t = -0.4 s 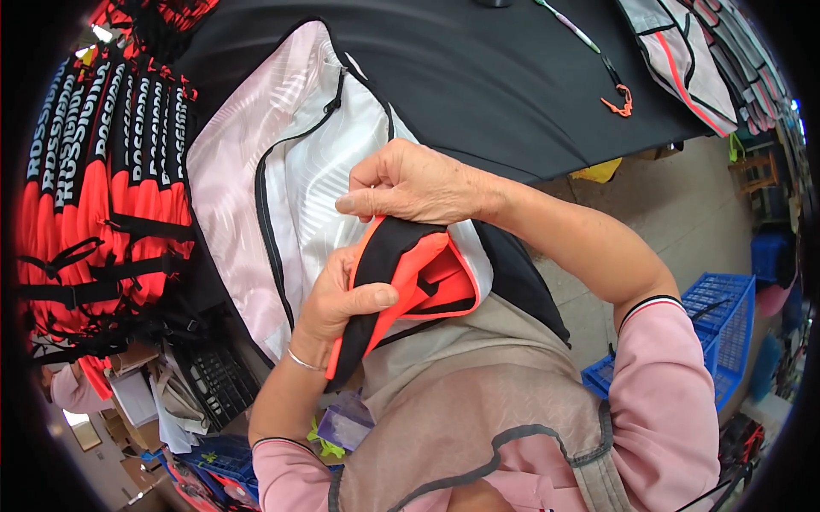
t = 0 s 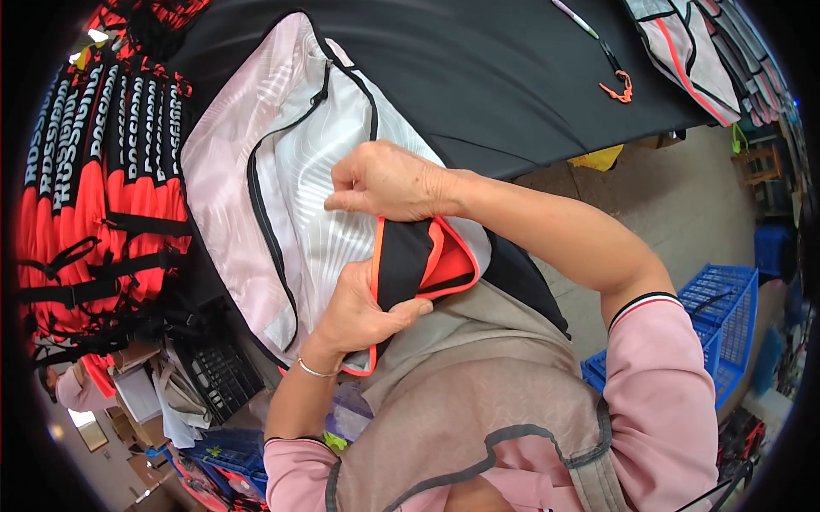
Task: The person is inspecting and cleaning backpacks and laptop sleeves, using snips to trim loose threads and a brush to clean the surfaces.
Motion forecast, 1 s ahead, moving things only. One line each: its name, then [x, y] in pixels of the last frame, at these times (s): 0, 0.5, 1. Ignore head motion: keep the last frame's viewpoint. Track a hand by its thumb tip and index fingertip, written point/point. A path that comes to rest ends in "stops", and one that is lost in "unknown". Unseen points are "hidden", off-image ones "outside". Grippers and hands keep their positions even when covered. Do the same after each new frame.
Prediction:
inside-out red and black backpack with white lining: [320, 192] [313, 207] [256, 175]
left hand: [420, 311]/[416, 287] [314, 341]/[295, 327] [144, 190]/[180, 164]
right hand: [331, 206]/[353, 198] [422, 15]/[435, 41] [352, 228]/[355, 211]

